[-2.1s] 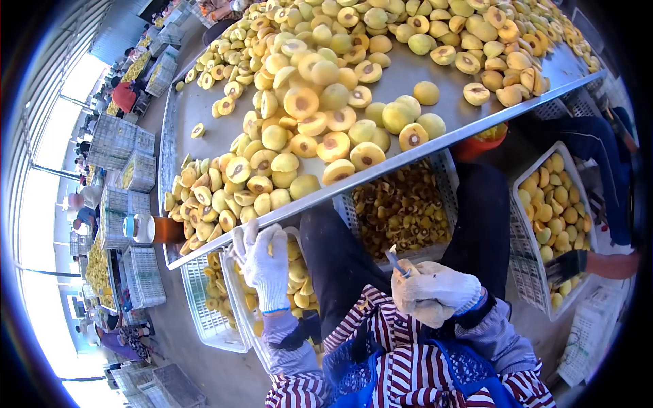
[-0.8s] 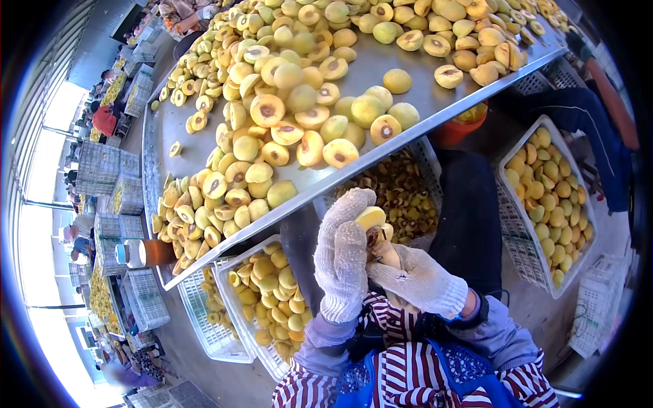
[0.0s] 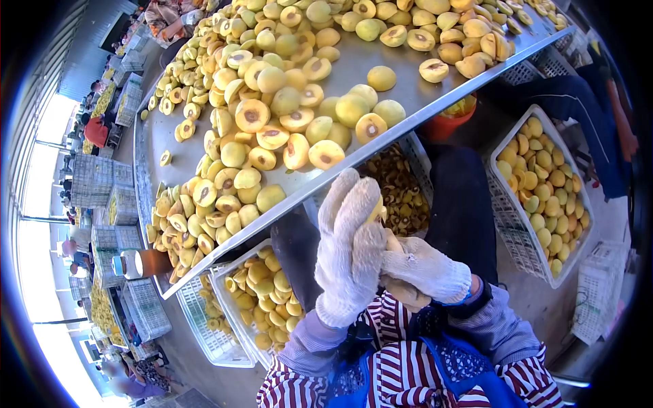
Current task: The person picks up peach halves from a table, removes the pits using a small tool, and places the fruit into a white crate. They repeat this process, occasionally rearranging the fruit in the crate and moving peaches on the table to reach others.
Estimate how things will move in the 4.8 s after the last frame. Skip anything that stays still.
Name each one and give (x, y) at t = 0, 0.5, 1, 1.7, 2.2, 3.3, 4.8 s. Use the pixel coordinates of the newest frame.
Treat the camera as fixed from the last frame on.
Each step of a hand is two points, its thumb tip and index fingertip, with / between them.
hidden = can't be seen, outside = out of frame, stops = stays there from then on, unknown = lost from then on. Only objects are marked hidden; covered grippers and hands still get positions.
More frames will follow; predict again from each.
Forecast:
small metal pitting tool: (391, 241) (385, 244) (384, 251) (387, 270) (384, 259) (360, 211) (367, 237)
yellow peach half: (377, 211) (375, 215) (384, 224) (400, 243) (289, 239) hidden hidden
yellow peach half: (326, 154) (326, 154) (326, 154) (326, 154) (326, 154) (333, 175) (329, 210)
left hand: (373, 226)/(368, 191) (361, 219)/(362, 192) (367, 209)/(379, 194) (376, 248)/(400, 205) (256, 225)/(273, 207) (308, 165)/(319, 147) (312, 208)/(325, 175)
right hand: (378, 257)/(375, 273) (371, 268)/(378, 286) (376, 269)/(391, 298) (394, 274)/(408, 313) (393, 290)/(399, 307) (346, 240)/(353, 228) (350, 260)/(356, 253)

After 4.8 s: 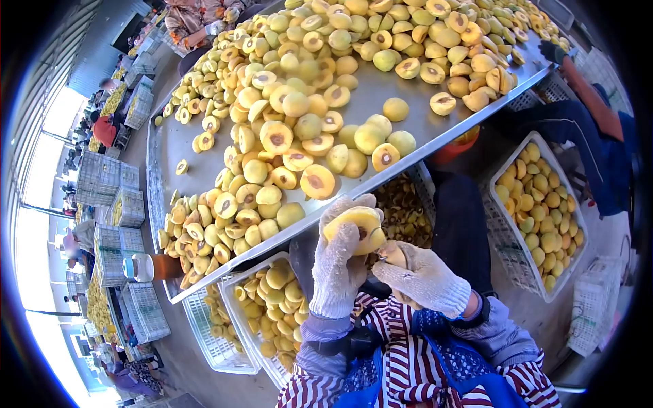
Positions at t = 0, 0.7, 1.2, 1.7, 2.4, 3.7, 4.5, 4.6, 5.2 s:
small metal pitting tool: (386, 252) (395, 249) (405, 267) (407, 280) (370, 260) (380, 255) (390, 258) (395, 261) (397, 304)
yellow peach half: (357, 230) (386, 227) (395, 242) (393, 236) hidden hidden hidden hidden hidden
yellow peach half: (317, 182) (317, 182) (317, 182) (317, 182) (309, 181) (369, 232) (384, 235) stops
left hand: (348, 228)/(354, 201) (385, 264)/(369, 208) (418, 252)/(409, 208) (356, 201)/(402, 203) (315, 191)/(290, 179) (355, 215)/(367, 203) (383, 233)/(372, 208) (393, 233)/(382, 208) (358, 205)/(392, 199)
right hand: (373, 270)/(375, 266) (384, 269)/(382, 282) (402, 271)/(414, 305) (408, 294)/(413, 305) (367, 284)/(379, 296) (367, 275)/(369, 276) (376, 276)/(390, 296) (384, 277)/(398, 300) (401, 316)/(410, 331)

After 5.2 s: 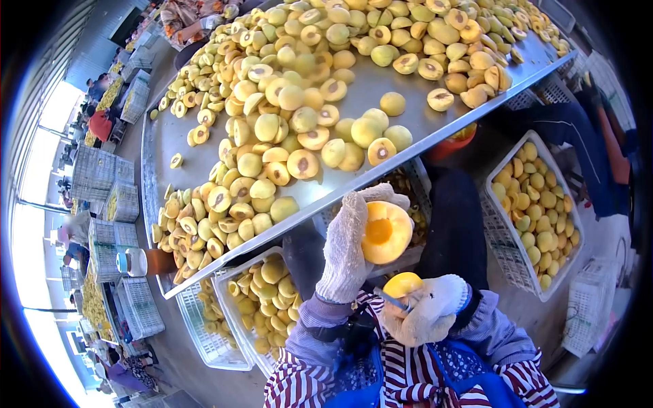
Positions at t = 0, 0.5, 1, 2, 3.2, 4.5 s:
small metal pitting tool: (393, 300) (377, 272) (363, 246) (324, 241) (326, 175) (332, 169)
left hand: (354, 198)/(388, 192) (256, 299)/(247, 294) (247, 275)/(246, 273) (292, 352)/(290, 352) (264, 296)/(251, 291) (275, 331)/(258, 330)
right hand: (397, 313)/(406, 328) (378, 301)/(387, 310) (366, 269)/(375, 281) (329, 255)/(343, 265) (327, 179)/(339, 190) (336, 171)/(342, 182)

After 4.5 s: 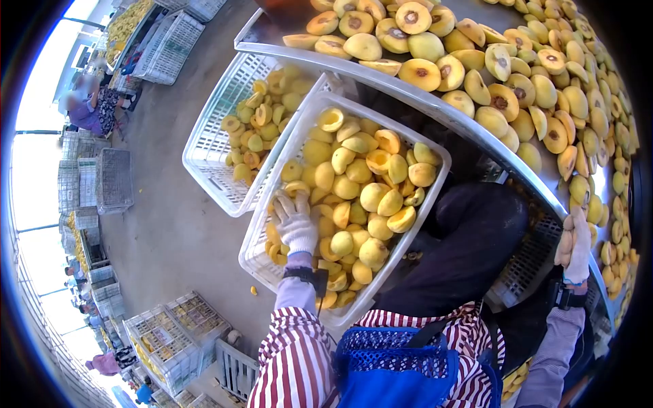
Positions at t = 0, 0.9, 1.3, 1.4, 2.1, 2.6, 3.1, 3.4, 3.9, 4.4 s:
small metal pitting tool: (580, 204) (580, 207) (584, 207) (585, 209) (583, 214) (586, 220) (588, 267) (588, 287) (580, 291) (586, 292)
yellow peach half: hidden hidden hidden hidden hidden (524, 118) (580, 173) (602, 244) (607, 284) (609, 285)
left hand: (315, 210)/(299, 191) (396, 161)/(381, 141) (389, 144)/(382, 130) (448, 141)/(443, 125) (577, 180)/(567, 164) (529, 131)/(516, 103) (588, 167)/(574, 147) (615, 231)/(606, 209) (621, 267)/(612, 251) unknown
right hand: (580, 210)/(571, 218) (576, 211)/(568, 227) (576, 209)/(568, 229) (576, 209)/(570, 229) (578, 215)/(571, 232) (580, 219)/(575, 234) (578, 279)/(574, 275) (582, 308)/(573, 289) (578, 311)/(564, 295) (596, 314)/(574, 329)

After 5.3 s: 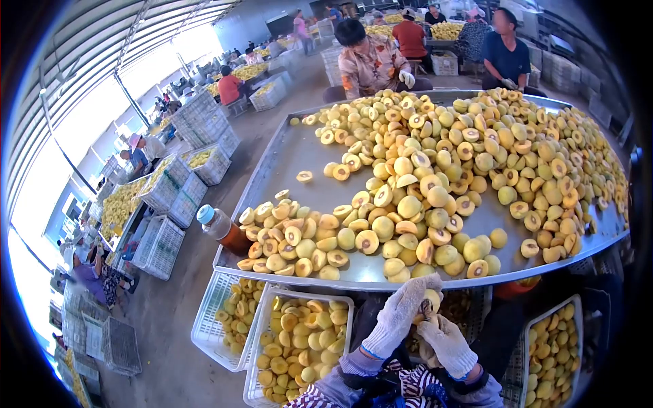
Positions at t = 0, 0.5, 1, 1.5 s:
small metal pitting tool: (428, 312) (451, 299) (429, 322) (429, 320)
yellow peach half: (430, 301) (421, 322) (419, 304) (436, 300)
left hand: (419, 287)/(435, 282) (428, 320)/(423, 291) (405, 288)/(417, 279) (425, 296)/(433, 281)
right hand: (421, 326)/(421, 331) (440, 310)/(440, 311) (416, 332)/(424, 325) (418, 328)/(417, 330)

